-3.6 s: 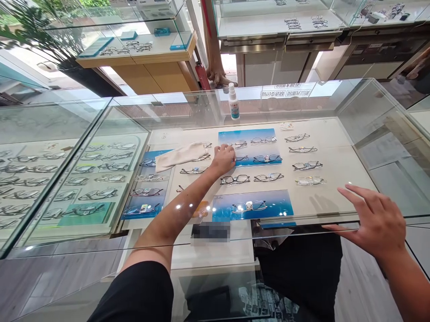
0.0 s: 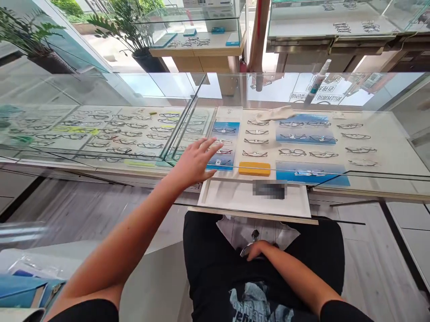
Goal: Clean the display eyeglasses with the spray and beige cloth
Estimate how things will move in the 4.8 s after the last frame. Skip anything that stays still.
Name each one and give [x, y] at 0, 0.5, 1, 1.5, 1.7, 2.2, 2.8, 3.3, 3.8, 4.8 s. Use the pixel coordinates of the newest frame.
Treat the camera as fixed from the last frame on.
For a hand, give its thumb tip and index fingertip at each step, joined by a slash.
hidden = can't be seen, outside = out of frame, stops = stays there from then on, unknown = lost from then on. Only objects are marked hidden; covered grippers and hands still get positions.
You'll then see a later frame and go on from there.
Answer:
beige cloth: [274, 114] [274, 114] [274, 114] [274, 114] [274, 114] [274, 114] [280, 113] [228, 112] [165, 120] [171, 122]
red-framed eyeglasses: [255, 154] [255, 154] [255, 154] [255, 154] [255, 154] [255, 154] [252, 151] [250, 150] [244, 148] [259, 110]
black-framed eyeglasses: [256, 141] [256, 141] [256, 141] [256, 141] [256, 141] [256, 141] [253, 142] [250, 143] [244, 143] [259, 104]
left hand: [213, 167]/[221, 148] [203, 164]/[223, 148] [205, 162]/[223, 147] [212, 170]/[219, 148] [212, 174]/[216, 152] [213, 179]/[216, 156] [267, 126]/[271, 116] [217, 110]/[223, 112] [163, 123]/[164, 130] [167, 123]/[167, 131]

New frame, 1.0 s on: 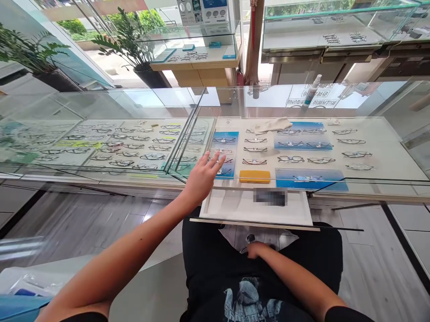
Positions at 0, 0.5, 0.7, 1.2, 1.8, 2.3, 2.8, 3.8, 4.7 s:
beige cloth: [271, 125] [271, 125] [271, 125] [271, 125] [278, 124] [229, 124] [169, 134] [174, 136] [175, 137]
red-framed eyeglasses: [255, 162] [255, 162] [255, 162] [255, 162] [252, 159] [251, 157] [245, 157] [258, 122] [254, 142]
black-framed eyeglasses: [255, 149] [255, 149] [255, 149] [255, 149] [253, 150] [251, 151] [244, 152] [258, 116] [256, 132]
left hand: [207, 173]/[224, 157] [215, 180]/[221, 159] [215, 185]/[218, 162] [216, 189]/[218, 166] [266, 136]/[269, 127] [218, 122]/[224, 124] [167, 137]/[168, 143] [171, 137]/[171, 144] [172, 137]/[171, 144]
right hand: [241, 259]/[242, 251] [260, 206]/[250, 202] [257, 188]/[251, 188] [256, 163]/[256, 159] [253, 160]/[253, 155] [252, 158]/[254, 154] [250, 158]/[250, 158] [267, 125]/[267, 126] [268, 144]/[267, 144]

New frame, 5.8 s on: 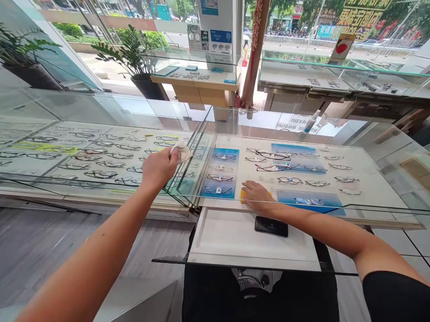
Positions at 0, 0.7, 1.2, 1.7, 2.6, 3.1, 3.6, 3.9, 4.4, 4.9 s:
thin dark-framed eyeglasses: [255, 156] [255, 156] [252, 160] [248, 165] [274, 139] [271, 138] [270, 142] [271, 141] [271, 142] [272, 145]

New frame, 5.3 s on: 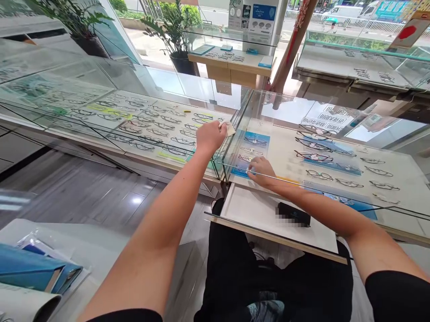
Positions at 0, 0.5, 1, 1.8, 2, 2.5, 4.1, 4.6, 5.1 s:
thin burgundy eyeglasses: [246, 160] [243, 162] [246, 164] [259, 142] [262, 130] [259, 138] [268, 143] stops
thin purple eyeglasses: [246, 171] [242, 167] [245, 166] [260, 138] [262, 126] [259, 134] [269, 136] stops
right hand: [248, 173]/[249, 171] [248, 169]/[249, 168] [244, 170]/[247, 163] [268, 145]/[272, 146] [270, 131]/[271, 134] [267, 140]/[269, 142] [251, 152]/[251, 149] unknown

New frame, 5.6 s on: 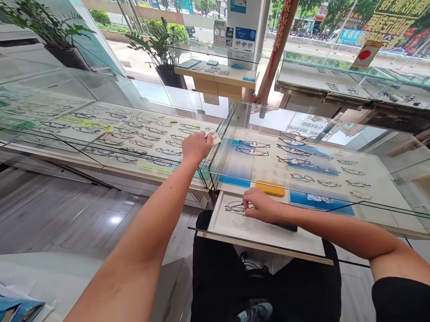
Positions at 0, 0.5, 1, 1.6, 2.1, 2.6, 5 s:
beige cloth: [214, 138] [214, 138] [214, 139] [214, 138] [214, 139] [211, 136] [204, 138]
thin metal-framed eyeglasses: [235, 207] [252, 130] [252, 127] [254, 129] stops
white drawer with wooden front: [266, 227] [266, 227] [266, 227] [266, 227] [266, 227] [257, 218] hidden
glass display case door: [272, 243] [272, 243] [272, 243] [272, 243] [272, 243] [280, 240] [302, 196]
left hand: [210, 135]/[206, 141] [209, 135]/[206, 142] [209, 135]/[205, 143] [208, 135]/[205, 142] [208, 135]/[205, 143] [216, 130]/[212, 115] [254, 232]/[257, 227]
right hand: [246, 211]/[248, 211] [256, 131]/[260, 133] [255, 132]/[257, 134] [252, 131]/[254, 126] [257, 118]/[256, 117] [271, 248]/[269, 228] [306, 198]/[324, 176]

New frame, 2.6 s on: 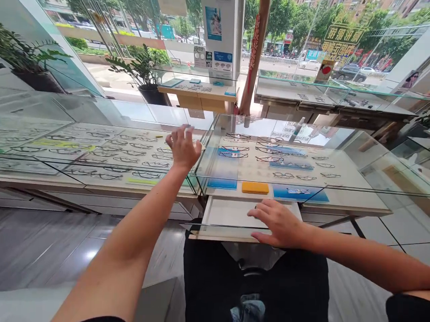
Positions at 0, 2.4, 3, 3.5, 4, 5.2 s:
red-framed eyeglasses: [270, 160] [270, 160] [270, 160] [272, 153] [255, 121] [254, 122]
glass display case door: [262, 227] [280, 189] [280, 189] hidden hidden hidden
left hand: [199, 139]/[194, 127] [243, 230]/[247, 226] [245, 161]/[242, 166] [268, 152]/[266, 156] [257, 121]/[251, 127] [256, 124]/[249, 130]
right hand: [252, 232]/[250, 216] [284, 190]/[294, 169] [285, 186]/[295, 167] [287, 181]/[292, 166] [253, 124]/[254, 127] [275, 117]/[277, 118]

